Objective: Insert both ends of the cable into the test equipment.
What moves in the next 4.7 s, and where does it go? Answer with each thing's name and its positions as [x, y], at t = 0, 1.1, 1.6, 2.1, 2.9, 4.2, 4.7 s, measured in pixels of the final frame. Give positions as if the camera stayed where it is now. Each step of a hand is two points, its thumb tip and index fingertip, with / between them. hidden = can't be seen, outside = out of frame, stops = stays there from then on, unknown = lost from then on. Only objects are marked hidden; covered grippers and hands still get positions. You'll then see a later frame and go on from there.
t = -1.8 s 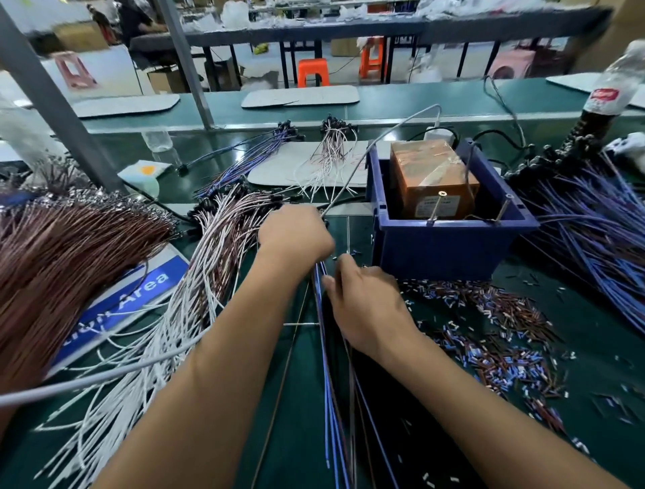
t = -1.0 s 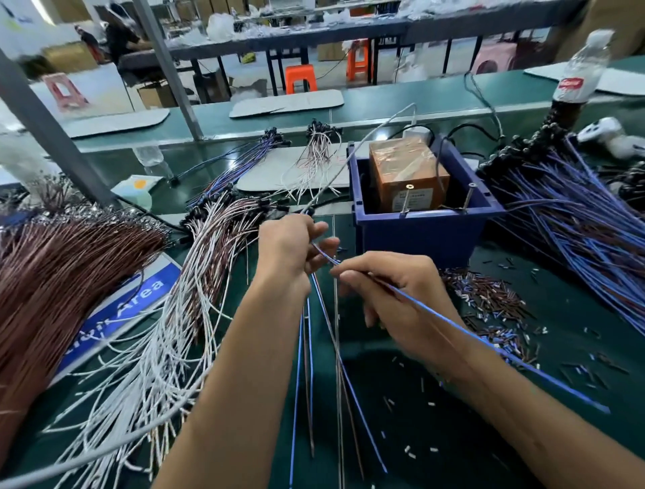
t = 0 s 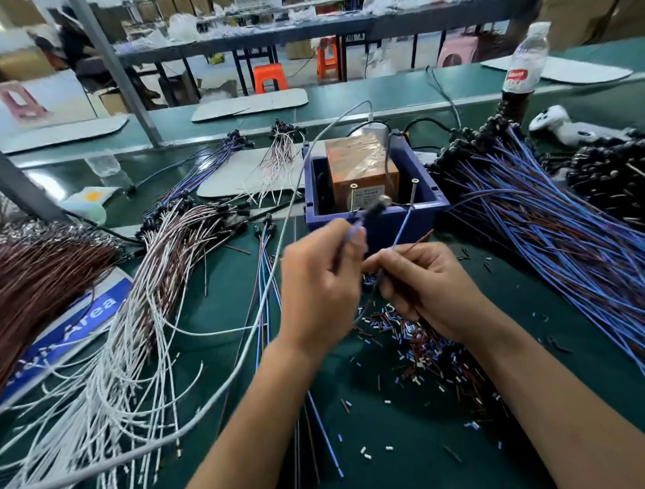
blue and brown cable with black bulb socket: [365, 302] [369, 274] [367, 263] [363, 249] [361, 301] [361, 304] [523, 282]
left hand: [354, 226]/[350, 260] [369, 273]/[369, 278] [369, 263]/[373, 283] [369, 246]/[381, 265] [334, 226]/[335, 220] [332, 225]/[341, 221] [556, 155]/[552, 189]
right hand: [382, 250]/[364, 269] [390, 241]/[389, 251] [399, 231]/[403, 256] [381, 241]/[372, 247] [439, 208]/[435, 201] [438, 211]/[425, 209] outside

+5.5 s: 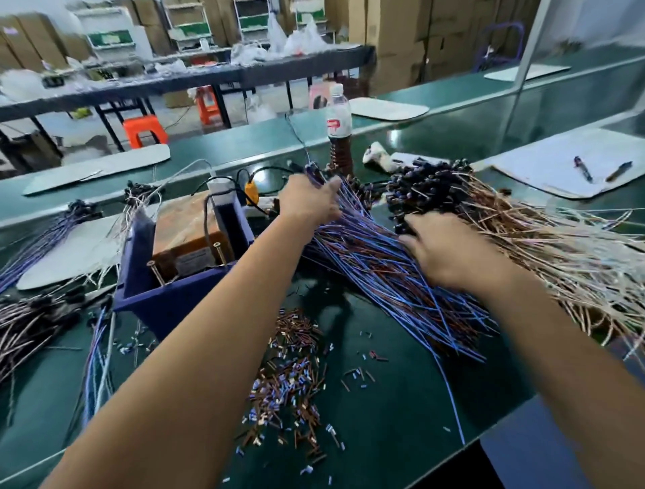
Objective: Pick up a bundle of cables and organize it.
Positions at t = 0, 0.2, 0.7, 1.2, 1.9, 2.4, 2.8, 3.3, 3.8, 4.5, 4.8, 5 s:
blue and brown cable with black bulb socket: hidden hidden hidden [111, 420] [121, 425] [115, 365] [141, 360] [217, 314] [200, 332] [188, 404] [179, 407] [154, 409]
left hand: [336, 182]/[328, 195] [341, 195]/[327, 206] [189, 386]/[185, 398] [101, 343]/[65, 359] [72, 321]/[70, 321] [75, 296]/[85, 300] [56, 287]/[52, 309] [199, 316]/[181, 349] [209, 328]/[200, 342] [199, 314]/[204, 334] [196, 316]/[189, 342] [165, 311]/[161, 338]
right hand: [398, 237]/[411, 234] [376, 262]/[407, 228] [212, 365]/[230, 368] [71, 394]/[109, 377] [88, 385]/[105, 399] [98, 359]/[73, 392] [137, 380]/[112, 368] [241, 270]/[219, 300] [246, 276]/[228, 289] [243, 271]/[230, 309] [248, 271]/[254, 323] [252, 265]/[256, 317]

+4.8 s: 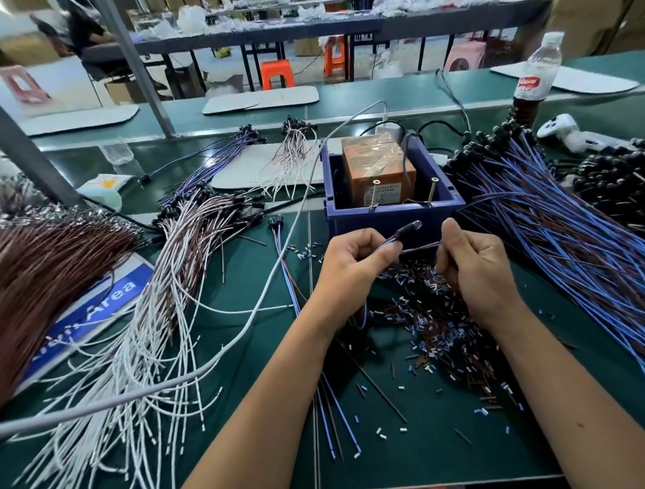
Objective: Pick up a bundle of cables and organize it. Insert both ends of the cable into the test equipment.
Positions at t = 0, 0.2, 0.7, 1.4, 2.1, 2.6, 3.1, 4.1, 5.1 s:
blue and brown cable with black bulb socket: [363, 315] [352, 307] [373, 316] [379, 306] [378, 313] [375, 310] [543, 289] [577, 205] hidden
left hand: [397, 242]/[389, 263] [372, 230]/[370, 251] [397, 241]/[397, 253] [348, 225]/[351, 216] [351, 234]/[362, 225] [343, 235]/[357, 225] [542, 173]/[564, 184] [544, 144]/[536, 150] [252, 259]/[260, 267]
right hand: [454, 214]/[443, 265] [461, 209]/[445, 260] [414, 233]/[400, 242] [431, 210]/[420, 240] [428, 213]/[420, 243] [426, 221]/[421, 251] outside [591, 225]/[605, 196] [286, 279]/[296, 282]

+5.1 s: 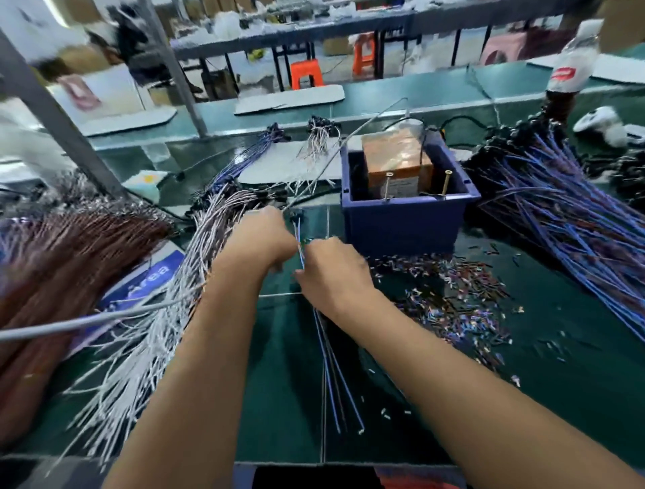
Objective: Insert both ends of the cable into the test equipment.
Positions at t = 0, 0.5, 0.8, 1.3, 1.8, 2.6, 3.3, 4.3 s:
blue and brown cable with black bulb socket: [319, 318] [311, 299] [296, 276] [333, 235] [405, 241] [390, 311] [388, 318] [373, 322]
left hand: [271, 247]/[278, 255] [283, 240]/[285, 239] [295, 201]/[302, 200] [282, 139]/[282, 170] [401, 215]/[367, 235] [419, 262]/[411, 246] [414, 259]/[413, 252] [414, 250]/[412, 256]
right hand: [303, 267]/[312, 271] [301, 267]/[312, 270] [299, 253]/[300, 248] [355, 242]/[349, 239] [470, 214]/[441, 203] [431, 223]/[410, 233] [436, 222]/[424, 228] [445, 216]/[434, 229]

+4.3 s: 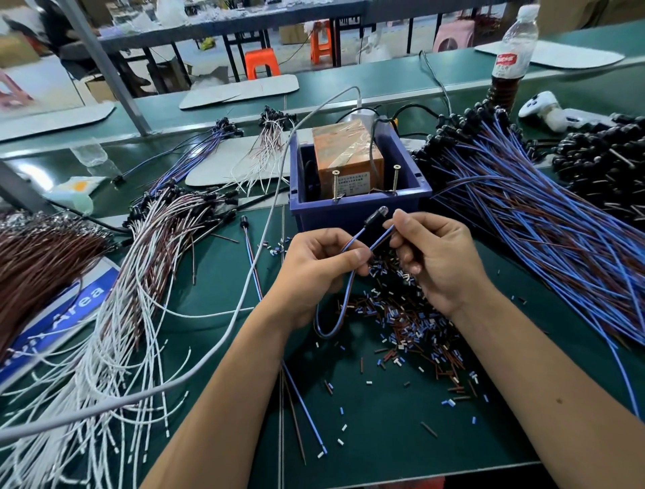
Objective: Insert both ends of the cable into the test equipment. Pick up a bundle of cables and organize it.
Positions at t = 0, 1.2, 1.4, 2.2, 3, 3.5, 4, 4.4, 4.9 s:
blue and brown cable with black bulb socket: [331, 331] [355, 307] [350, 303] [344, 306] [342, 303] [355, 298] [586, 182] outside [574, 194]
left hand: [367, 251]/[366, 259] [344, 225]/[347, 222] [320, 222]/[318, 199] [315, 230]/[328, 211] [314, 229]/[326, 208] [323, 220]/[338, 200] [588, 99]/[644, 104] [628, 22]/outside [556, 189]/[548, 218]
right hand: [396, 214]/[386, 227] [406, 208]/[400, 219] [399, 207]/[389, 220] [399, 212]/[390, 227] [406, 212]/[401, 222] [418, 208]/[412, 222] outside outside [553, 212]/[602, 184]

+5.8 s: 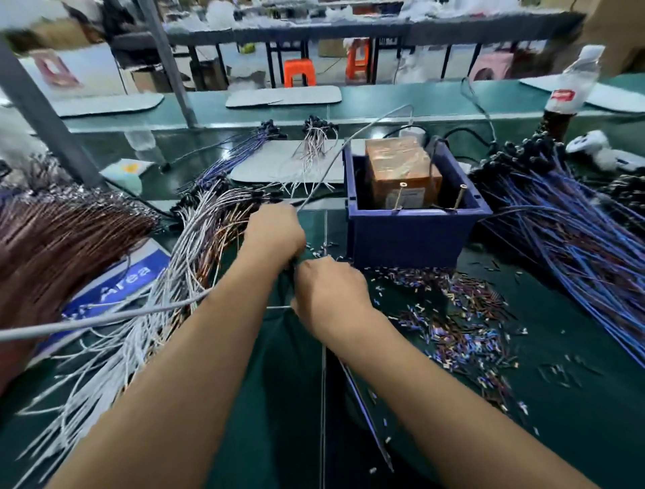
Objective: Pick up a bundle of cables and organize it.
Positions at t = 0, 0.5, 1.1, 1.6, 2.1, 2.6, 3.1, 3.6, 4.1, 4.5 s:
blue and brown cable with black bulb socket: [328, 338] [348, 303] [416, 289] [412, 323] [389, 349] [379, 344] [401, 352] [417, 304] [415, 311] [414, 312]
left hand: [286, 241]/[284, 234] [301, 250]/[309, 247] [404, 223]/[420, 230] [451, 247]/[451, 246] [437, 265]/[441, 272] [432, 263]/[430, 270] [433, 255]/[435, 263] [373, 217]/[375, 220] [380, 220]/[386, 213] [380, 219]/[387, 219]
right hand: [310, 292]/[305, 288] [352, 302]/[315, 295] [479, 227]/[456, 243] [424, 263]/[430, 287] [457, 239]/[447, 258] [485, 226]/[474, 248] [452, 248]/[442, 250] [506, 229]/[495, 211] [483, 215]/[477, 205] [478, 216]/[472, 205]

